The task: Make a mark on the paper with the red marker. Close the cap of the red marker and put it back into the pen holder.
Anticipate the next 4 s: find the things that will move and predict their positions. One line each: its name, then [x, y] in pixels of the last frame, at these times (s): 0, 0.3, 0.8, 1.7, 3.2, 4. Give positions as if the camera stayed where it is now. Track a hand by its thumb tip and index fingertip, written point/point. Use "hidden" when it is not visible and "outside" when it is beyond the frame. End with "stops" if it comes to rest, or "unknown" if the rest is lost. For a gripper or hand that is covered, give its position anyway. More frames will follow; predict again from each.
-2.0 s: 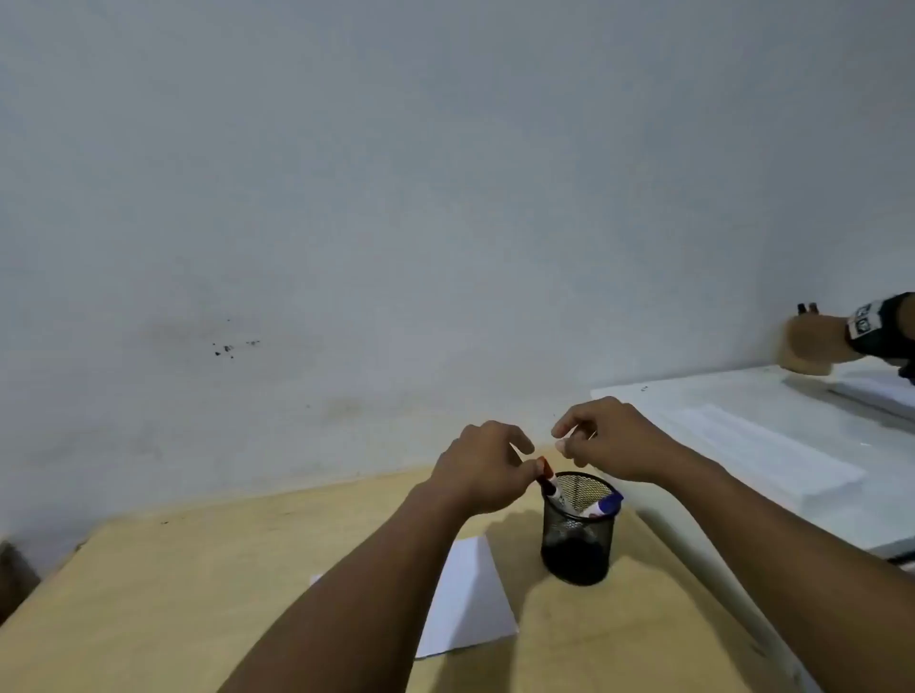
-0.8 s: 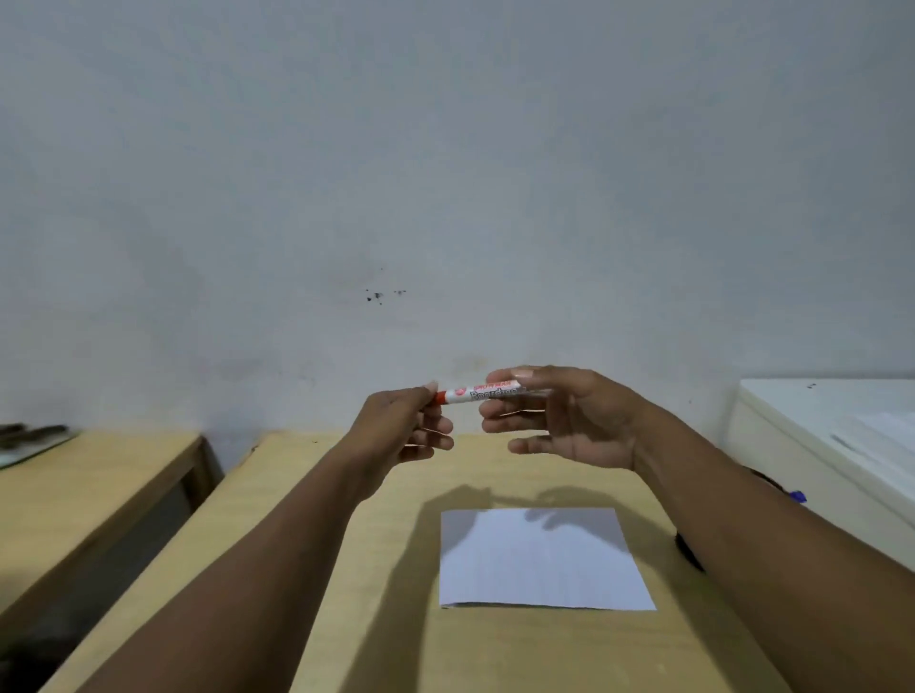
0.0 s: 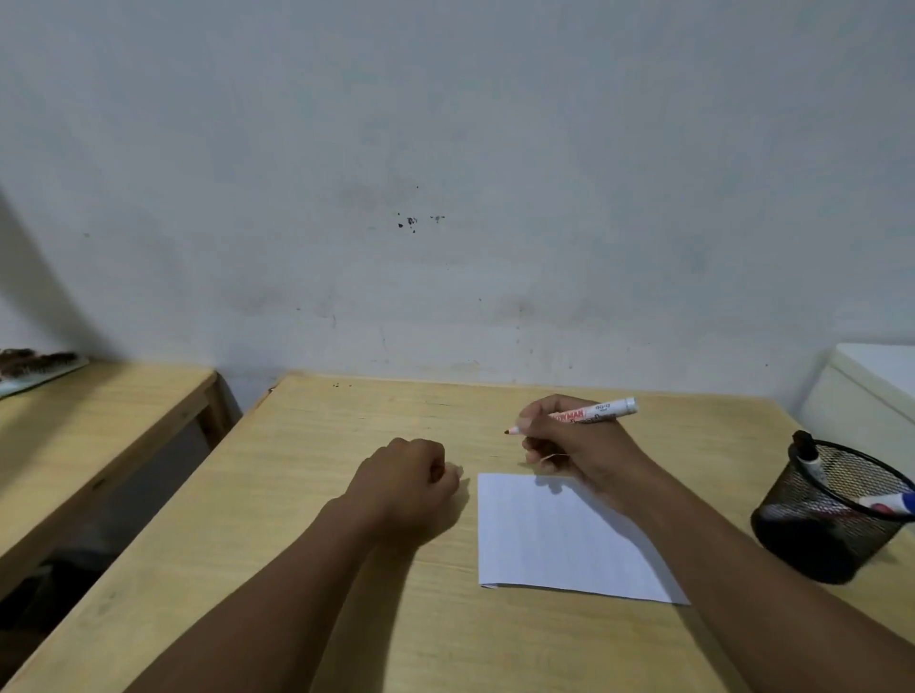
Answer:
red marker: [576, 416] [549, 435] [545, 447] [554, 437] [697, 385] [715, 369]
red marker cap: [458, 447] [449, 477] [463, 499] hidden [531, 401] [609, 358]
left hand: [455, 464]/[430, 488] [473, 464]/[435, 492] [488, 492]/[447, 468] [482, 492]/[450, 476] [535, 401]/[533, 407] [616, 350]/[612, 354]
right hand: [519, 427]/[520, 425] [494, 442]/[504, 456] [490, 452]/[502, 464] [497, 441]/[510, 451] [666, 381]/[661, 384] [722, 362]/[718, 367]

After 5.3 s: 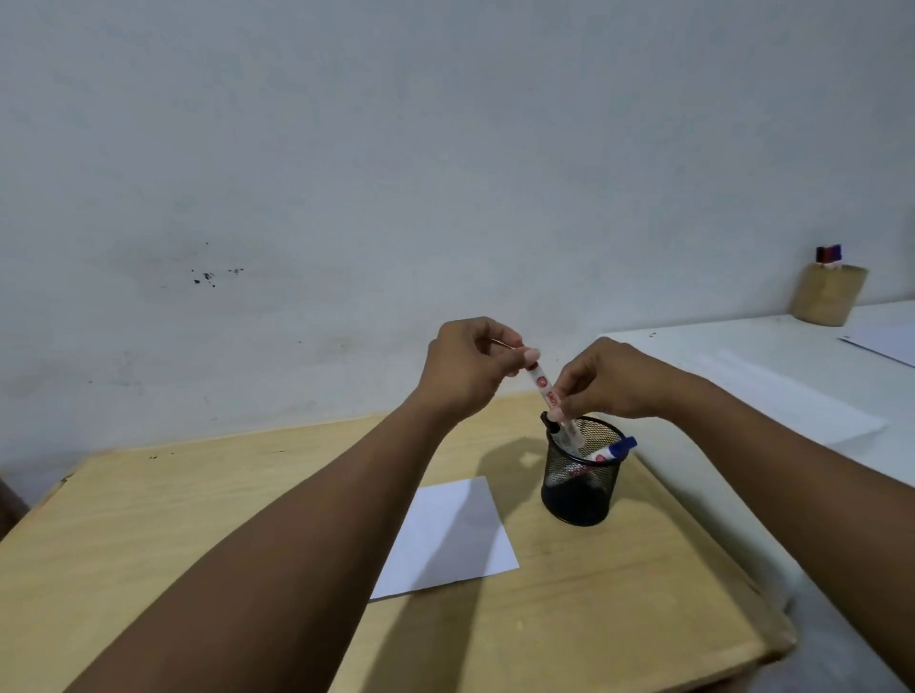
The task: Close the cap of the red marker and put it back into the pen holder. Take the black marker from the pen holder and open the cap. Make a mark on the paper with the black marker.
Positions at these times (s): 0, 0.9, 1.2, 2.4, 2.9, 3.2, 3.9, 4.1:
red marker: [550, 396] [575, 439] stops
black marker: [563, 447] [547, 410] [498, 350] [376, 424] [364, 464] [362, 474] [390, 428] [403, 391]
black marker cap: [549, 421] [485, 353] [460, 327] hidden [273, 528] [275, 528] [265, 506] [293, 448]
left hand: [534, 354]/[518, 353] [526, 368]/[520, 372] [456, 315]/[454, 329] [283, 505]/[251, 522] [316, 526]/[277, 523] [321, 538]/[281, 520] [284, 512]/[277, 518] [295, 459]/[294, 452]
right hand: [550, 419]/[555, 411] [573, 422]/[561, 413] [494, 380]/[498, 376] [334, 444]/[336, 443] [330, 476]/[332, 488] [324, 491]/[334, 498] [349, 432]/[358, 439] [382, 389]/[372, 401]

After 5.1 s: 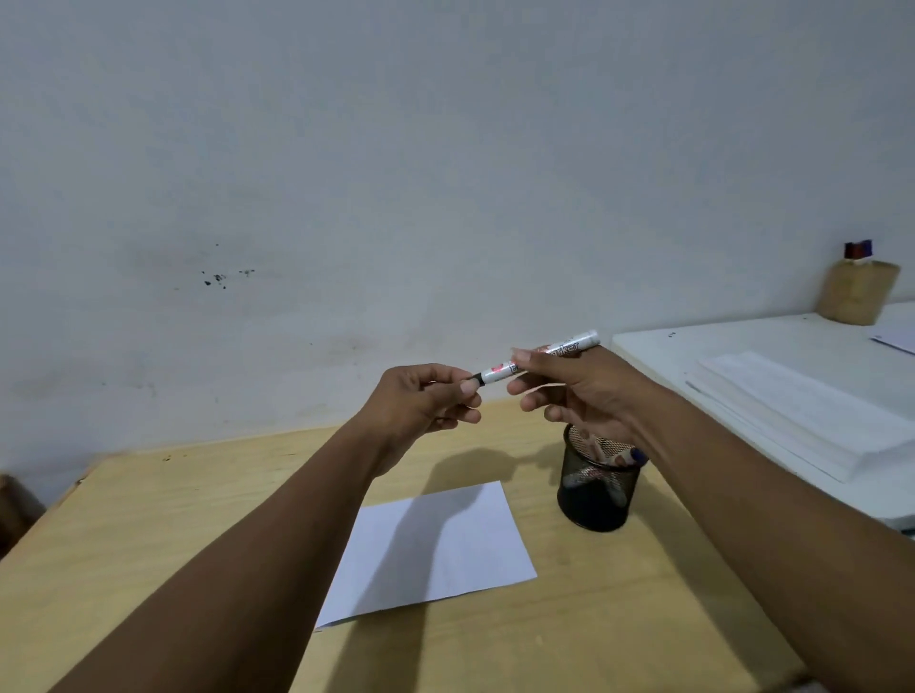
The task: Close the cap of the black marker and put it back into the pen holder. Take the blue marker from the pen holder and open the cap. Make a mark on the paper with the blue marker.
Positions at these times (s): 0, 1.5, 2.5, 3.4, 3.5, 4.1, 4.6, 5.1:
black marker: [536, 359] [573, 414] stops
blue marker: [608, 469] [622, 466] [364, 387] [382, 448] [375, 455] [375, 475] [365, 480] [399, 417]
black marker cap: [476, 380] [568, 402] stops
blue marker cap: [638, 456] [641, 454] hidden [267, 535] [270, 537] [272, 537] [275, 538] [264, 500]
left hand: [475, 384]/[475, 385] [638, 472]/[638, 445] [333, 372]/[320, 414] [290, 538]/[261, 547] [300, 537]/[265, 551] [324, 531]/[285, 537] [333, 552]/[285, 543] [289, 504]/[280, 509]
right hand: [511, 351]/[507, 370] [626, 383]/[629, 394] [390, 376]/[383, 377] [351, 470]/[351, 474] [343, 475]/[347, 484] [345, 494]/[353, 501] [332, 501]/[343, 506] [363, 420]/[369, 423]

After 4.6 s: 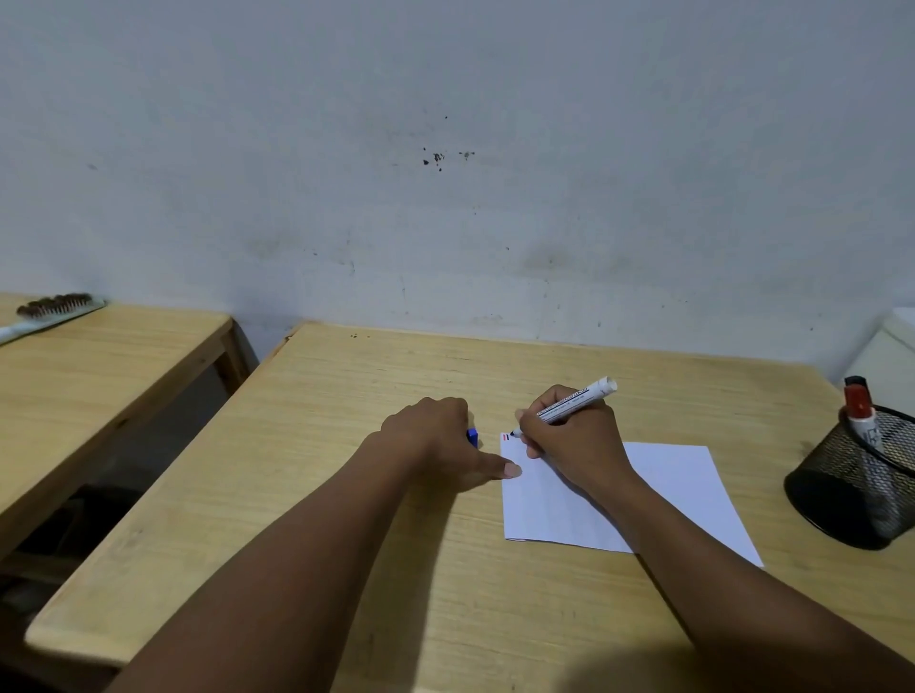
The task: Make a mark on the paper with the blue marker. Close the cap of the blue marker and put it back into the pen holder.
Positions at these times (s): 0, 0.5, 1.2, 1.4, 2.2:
blue marker: [568, 406] [634, 348] [894, 304] [909, 315] [874, 371]
blue marker cap: [472, 437] [466, 398] [745, 316] [774, 319] [808, 341]
left hand: [522, 468]/[466, 443] [481, 408]/[472, 411] [747, 320]/[742, 320] [778, 323]/[772, 323] [809, 341]/[793, 345]
right hand: [521, 417]/[530, 425] [578, 342]/[582, 346] [839, 294]/[828, 307] [852, 303]/[837, 319] outside

